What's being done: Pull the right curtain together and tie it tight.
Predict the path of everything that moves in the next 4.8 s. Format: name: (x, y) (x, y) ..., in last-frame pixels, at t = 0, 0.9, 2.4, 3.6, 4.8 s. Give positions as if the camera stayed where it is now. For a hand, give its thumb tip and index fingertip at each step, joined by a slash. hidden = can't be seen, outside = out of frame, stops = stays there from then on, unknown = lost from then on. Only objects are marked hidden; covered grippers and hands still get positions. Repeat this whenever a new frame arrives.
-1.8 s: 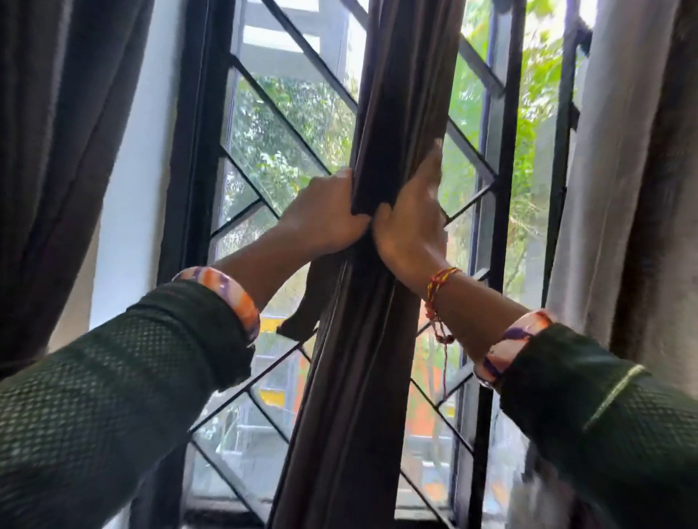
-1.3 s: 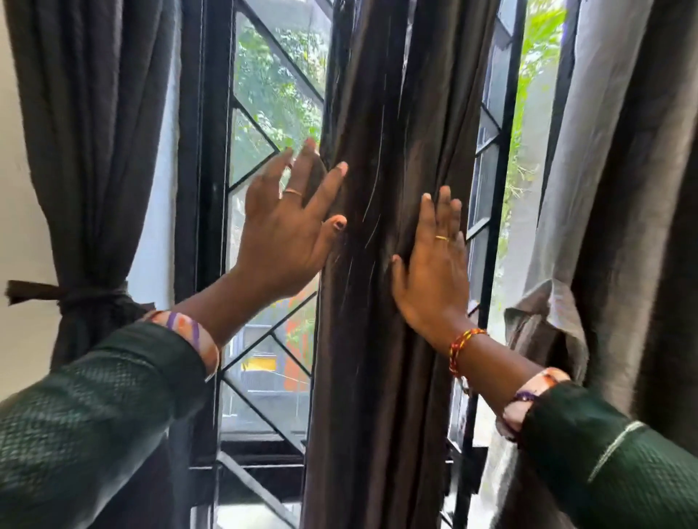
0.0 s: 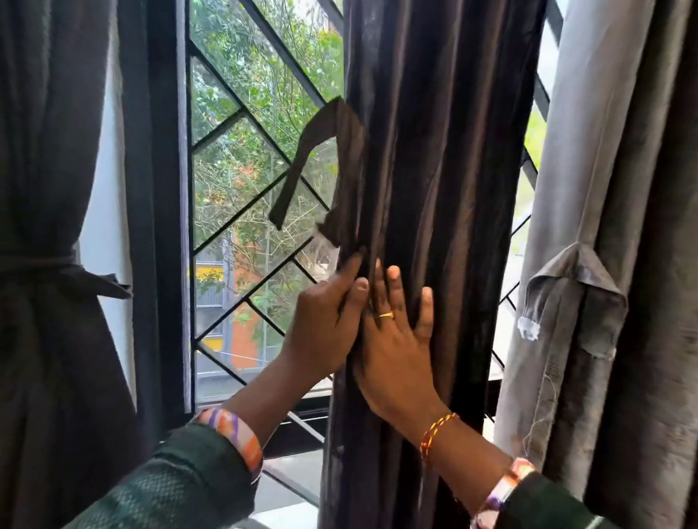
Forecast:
dark brown curtain: (420, 262) (424, 267) (419, 267) (416, 223) (433, 153)
left hand: (363, 279)/(368, 249) (389, 281)/(364, 289) (359, 275)/(337, 211) (454, 266)/(412, 256) (416, 107)/(450, 127)
right hand: (359, 340)/(363, 279) (343, 374)/(350, 328) (453, 297)/(482, 259) (422, 217)/(403, 194) (472, 165)/(464, 143)

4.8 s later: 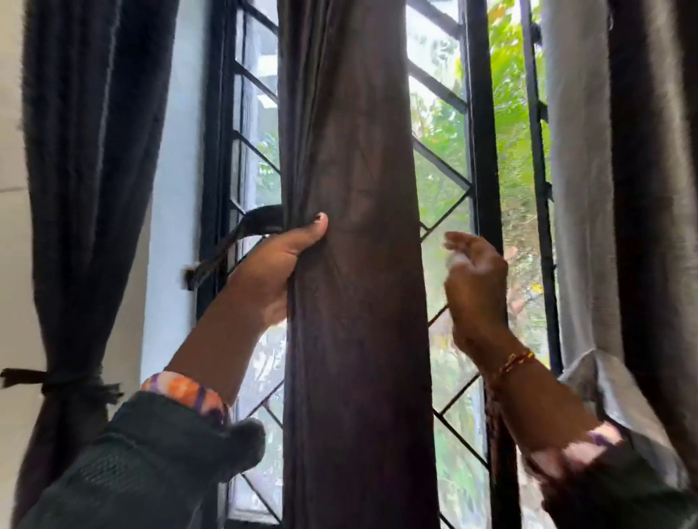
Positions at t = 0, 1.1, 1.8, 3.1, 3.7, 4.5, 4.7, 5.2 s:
dark brown curtain: (354, 262) (387, 250) (357, 259) (323, 265) (313, 265) (322, 267) (308, 266) outside
dark brown tieback strap: (240, 235) (395, 245) (378, 219) (335, 197) (315, 245) (315, 238) (302, 238) (337, 244)
left hand: (331, 223)/(358, 236) (388, 209)/(383, 162) (362, 223)/(388, 223) (331, 212)/(324, 178) (326, 221)/(308, 244) (288, 230)/(291, 225) (260, 226)/(263, 223) (348, 113)/(338, 90)
right hand: (451, 257)/(437, 236) (435, 232)/(435, 231) (384, 199)/(375, 177) (346, 178)/(323, 164) (291, 276)/(303, 279) (339, 239)/(347, 279) (347, 253)/(352, 292) (353, 177)/(376, 213)

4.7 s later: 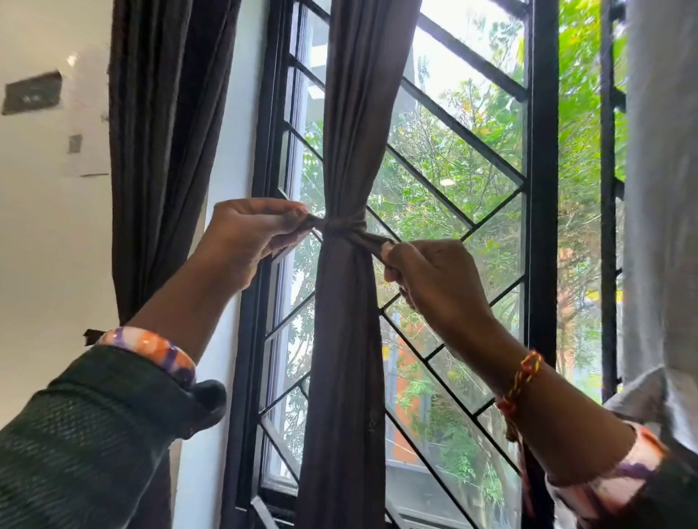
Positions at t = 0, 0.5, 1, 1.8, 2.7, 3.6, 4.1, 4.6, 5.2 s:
dark brown curtain: (348, 256) outside stops
grey-brown curtain: (663, 218) (663, 218) outside outside outside outside outside outside outside
dark brown tieback strap: (346, 228) (380, 237) stops
left hand: (306, 215)/(309, 211) (400, 103)/(391, 79) outside outside outside (666, 8)/(667, 19) outside outside outside
right hand: (390, 245)/(392, 284) (401, 169)/(421, 206) outside outside outside outside outside outside outside

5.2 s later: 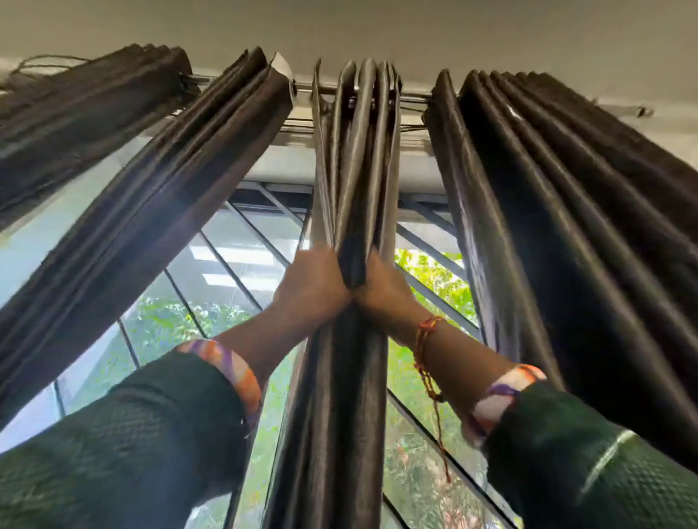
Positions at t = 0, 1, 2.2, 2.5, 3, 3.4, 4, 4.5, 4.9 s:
grey-brown curtain: (347, 294) (369, 270) (350, 344) (341, 428) outside outside outside outside hidden
left hand: (344, 278)/(333, 269) (325, 255)/(322, 265) (376, 298)/(340, 333) (330, 396)/(317, 370) outside outside outside unknown
right hand: (339, 287)/(350, 258) (380, 203)/(382, 197) (371, 251)/(360, 261) (341, 380)/(350, 339) outside outside unknown

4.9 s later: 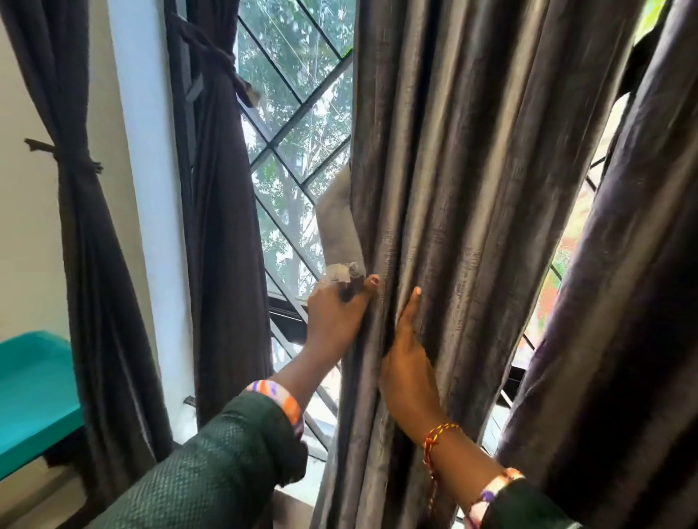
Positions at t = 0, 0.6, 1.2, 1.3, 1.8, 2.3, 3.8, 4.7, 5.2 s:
grey-brown curtain: (453, 262) (455, 276) (450, 287) (465, 291) (438, 297) (413, 293) (444, 237) (452, 190) (456, 183)
grey-brown tieback strap: (339, 229) (339, 229) (339, 229) (339, 229) (339, 229) (339, 229) (449, 242) (326, 202) (414, 219)
left hand: (380, 274)/(366, 287) (392, 307)/(383, 317) (379, 303)/(373, 330) (408, 312)/(390, 338) (344, 294)/(334, 318) (395, 318)/(386, 340) (482, 213)/(442, 177) (434, 187)/(444, 173) (412, 176)/(360, 113)
right hand: (389, 347)/(423, 290) (366, 363)/(369, 343) (428, 356)/(437, 315) (393, 360)/(394, 337) (471, 319)/(563, 280) (402, 369)/(417, 306) (430, 292)/(422, 283) (457, 238)/(456, 255) (470, 232)/(465, 212)

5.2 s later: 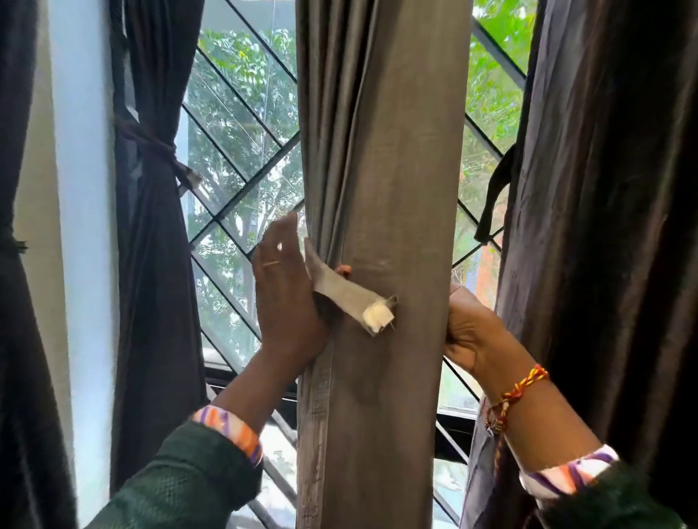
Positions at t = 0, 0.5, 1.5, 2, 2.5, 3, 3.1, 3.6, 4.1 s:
grey-brown curtain: (382, 262) (389, 260) (371, 258) (328, 255) (322, 261) (305, 266) (315, 266) (322, 268) (302, 270)
grey-brown tieback strap: (349, 294) (414, 286) (378, 270) (326, 233) (334, 259) (324, 245) (328, 236) (335, 235) (321, 276)
left hand: (342, 258)/(292, 208) (430, 307)/(445, 264) (368, 290)/(380, 281) (335, 265)/(328, 265) (333, 265)/(334, 241) (309, 242)/(294, 237) (323, 238)/(300, 239) (337, 234)/(324, 222) (317, 248)/(300, 245)
right hand: (400, 301)/(394, 283) (422, 274)/(420, 271) (373, 229)/(384, 254) (336, 229)/(338, 212) (343, 269)/(350, 273) (335, 234)/(330, 234) (336, 227)/(329, 225) (331, 231)/(354, 238) (325, 279)/(317, 282)

